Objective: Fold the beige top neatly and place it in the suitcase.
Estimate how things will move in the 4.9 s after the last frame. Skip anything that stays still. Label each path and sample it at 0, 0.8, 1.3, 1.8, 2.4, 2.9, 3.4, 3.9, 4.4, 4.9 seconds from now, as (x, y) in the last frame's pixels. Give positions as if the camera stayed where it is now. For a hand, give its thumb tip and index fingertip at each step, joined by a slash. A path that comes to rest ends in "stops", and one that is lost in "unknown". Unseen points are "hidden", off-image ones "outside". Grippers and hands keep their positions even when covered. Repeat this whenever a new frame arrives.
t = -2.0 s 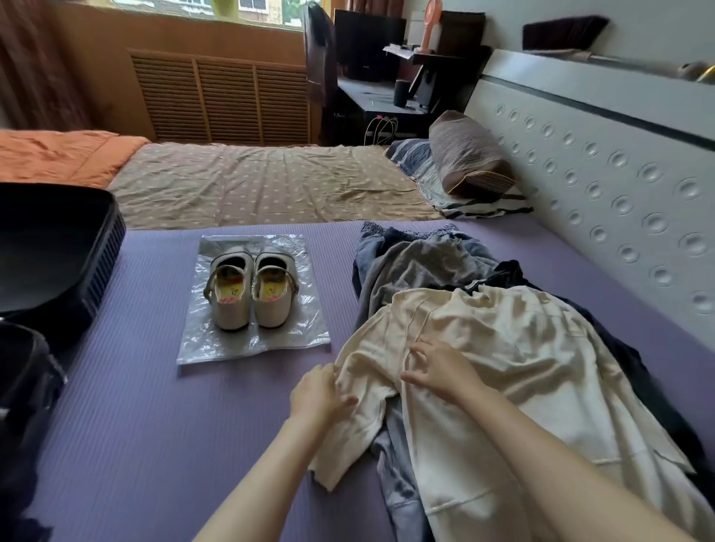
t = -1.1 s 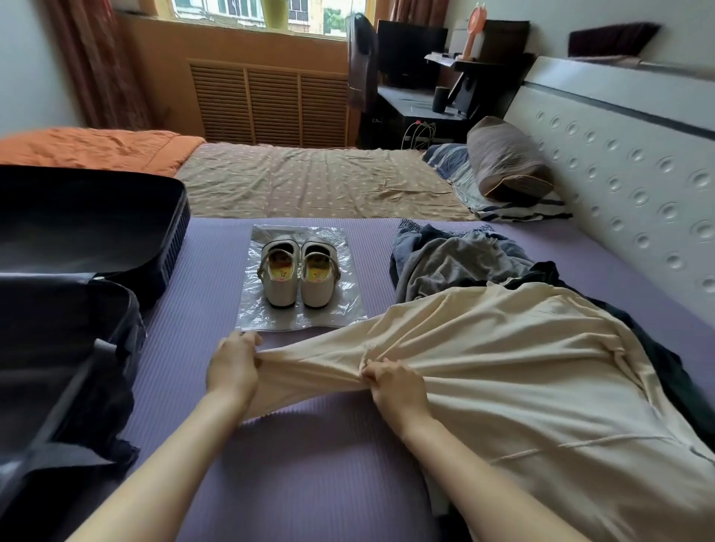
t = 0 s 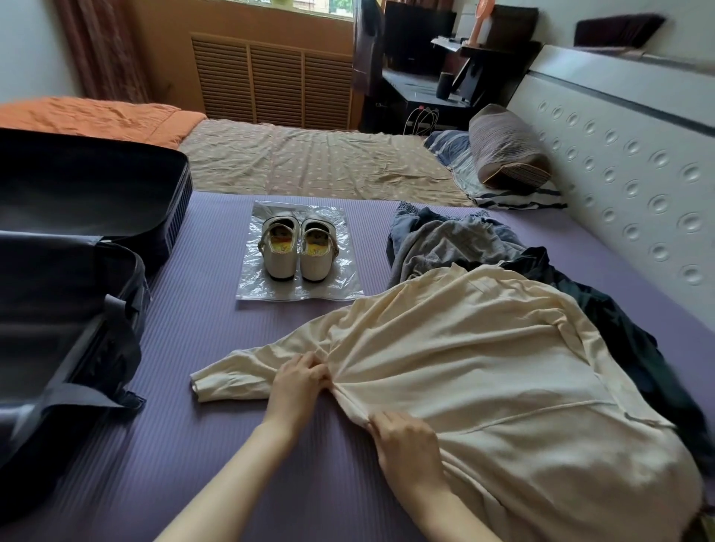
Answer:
beige top: (492, 380) (426, 388) (416, 370) (378, 361) (394, 373) (396, 394) (382, 406) (359, 408) (362, 400) (354, 388)
left hand: (335, 389)/(324, 394) (260, 356)/(256, 333) (199, 337)/(203, 334) (193, 350)/(190, 326) (265, 394)/(267, 381) (251, 435)/(253, 424) (225, 471)/(230, 481) (177, 452)/(174, 449) (215, 341)/(209, 325) (206, 316)/(206, 315)
right hand: (372, 425)/(378, 439) (337, 329)/(336, 323) (317, 310)/(317, 304) (256, 264)/(251, 261) (281, 430)/(294, 414) (291, 478)/(297, 476) (213, 540)/(227, 525) (238, 515)/(235, 509) (312, 324)/(312, 318) (312, 293)/(303, 280)

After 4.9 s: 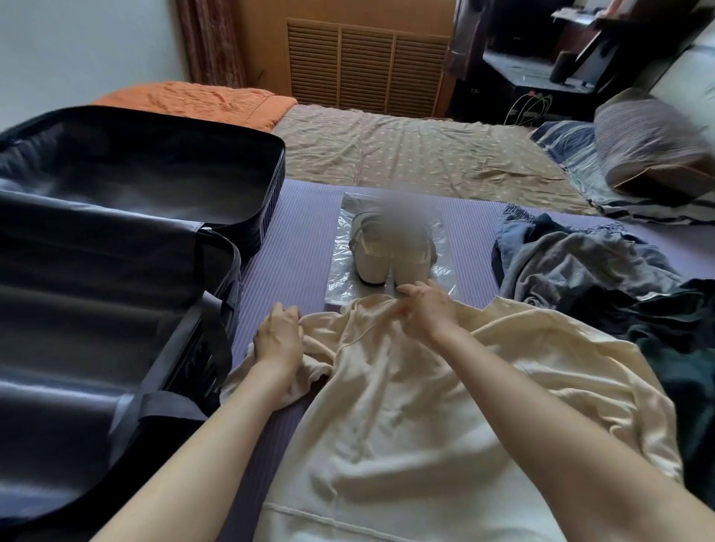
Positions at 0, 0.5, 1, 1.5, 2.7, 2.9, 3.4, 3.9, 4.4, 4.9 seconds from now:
beige top: (452, 430) (437, 423) (437, 429) (434, 433) (446, 430) (444, 430) (439, 430) (435, 429) (428, 415) (441, 423)
left hand: (294, 319)/(293, 317) (264, 294)/(267, 285) (336, 382)/(323, 380) (361, 333)/(362, 307) (464, 415)/(440, 359) (477, 400)/(449, 349) (370, 285)/(364, 287) (389, 296)/(377, 298) (380, 274)/(376, 267) (415, 308)/(409, 297)
right hand: (408, 307)/(397, 289) (368, 270)/(360, 272) (377, 363)/(380, 344) (457, 332)/(462, 314) (556, 290)/(563, 302) (557, 294)/(569, 299) (513, 294)/(520, 294) (499, 287)/(506, 288) (506, 270)/(507, 274) (515, 297)/(533, 280)

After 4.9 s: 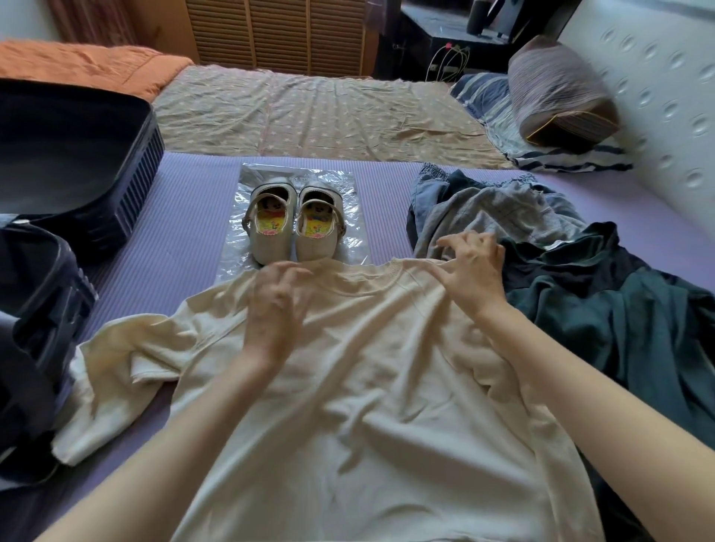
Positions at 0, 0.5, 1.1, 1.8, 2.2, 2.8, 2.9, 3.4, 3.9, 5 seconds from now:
beige top: (352, 411) (360, 417) (367, 434) (359, 445) (370, 472) (369, 472) (374, 476) (361, 495) (364, 475) (367, 436)
left hand: (312, 290)/(307, 277) (483, 440)/(457, 369) (551, 513)/(527, 419) outside outside outside outside outside outside/(204, 524) (135, 322)/(125, 301)
right hand: (422, 262)/(440, 241) (537, 386)/(555, 391) (619, 355)/(628, 338) outside outside outside outside outside/(580, 508) outside/(419, 503) (309, 492)/(310, 458)

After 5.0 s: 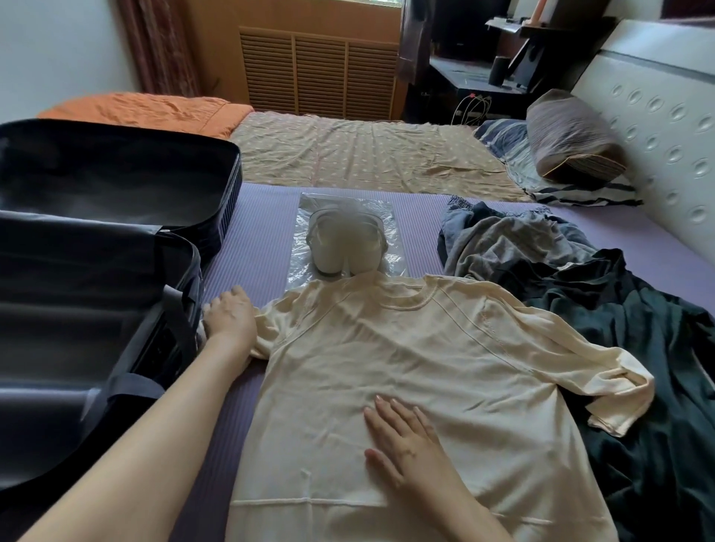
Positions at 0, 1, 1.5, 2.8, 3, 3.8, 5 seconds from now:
beige top: (408, 408) (426, 409) (427, 410) (414, 410) (413, 411) (414, 411) (406, 413)
left hand: (239, 305)/(230, 291) (311, 359)/(307, 342) (327, 376)/(324, 356) (285, 347)/(280, 350) (267, 359)/(264, 350) (276, 368)/(270, 364) (326, 317)/(300, 293)
right hand: (370, 431)/(366, 416) (347, 358)/(359, 365) (400, 326)/(397, 333) (300, 283)/(302, 285) (285, 289)/(283, 290) (275, 291)/(277, 288) (381, 319)/(392, 295)

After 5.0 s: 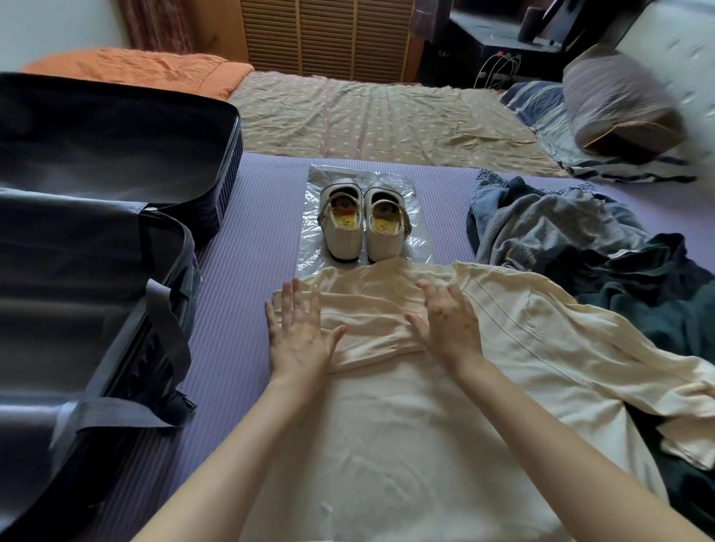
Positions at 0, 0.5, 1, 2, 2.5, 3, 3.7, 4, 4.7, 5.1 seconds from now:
beige top: (436, 425) (430, 422) (440, 422) (431, 417) (441, 422) (431, 425) (420, 419) (417, 413) (423, 417) (425, 419)
left hand: (343, 314)/(312, 283) (364, 336)/(331, 297) (400, 351)/(392, 318) (601, 402)/(612, 394) (545, 351)/(562, 362) (394, 302)/(411, 314) (396, 319)/(396, 325) (427, 317)/(423, 322) (430, 319)/(424, 311) (464, 343)/(457, 325)
right hand: (406, 315)/(419, 287) (388, 341)/(389, 310) (540, 369)/(526, 347) outside (597, 331)/(594, 341) (471, 280)/(482, 283) (537, 297)/(532, 293) (581, 290)/(572, 286) (614, 352)/(624, 334) (562, 333)/(573, 298)

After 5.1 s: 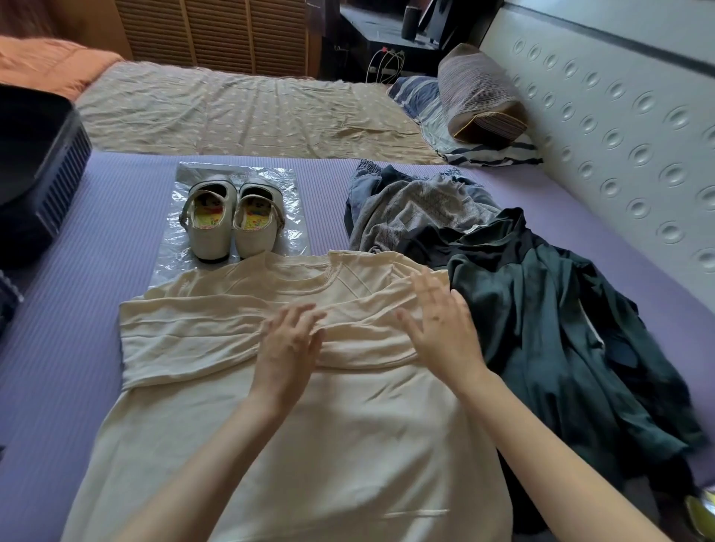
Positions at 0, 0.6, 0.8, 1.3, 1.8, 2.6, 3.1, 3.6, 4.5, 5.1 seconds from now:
beige top: (296, 408) (297, 408) (301, 408) (299, 405) (299, 406) (297, 409) (295, 405) (291, 409) (349, 397) (348, 410)
left hand: (321, 328)/(320, 311) (290, 335)/(278, 315) (279, 347)/(273, 336) (266, 359)/(265, 366) (276, 372)/(265, 322) (134, 367)/(118, 381) (125, 363)/(121, 380) (142, 368)/(130, 375) (273, 359)/(266, 322) (227, 490)/(218, 461)
right hand: (399, 305)/(416, 273) (378, 306)/(387, 275) (314, 312)/(313, 293) (290, 308)/(296, 307) (274, 340)/(281, 305) (171, 304)/(181, 306) (101, 324)/(150, 304) (164, 282)/(165, 302) (284, 293)/(296, 274) (258, 392)/(273, 373)

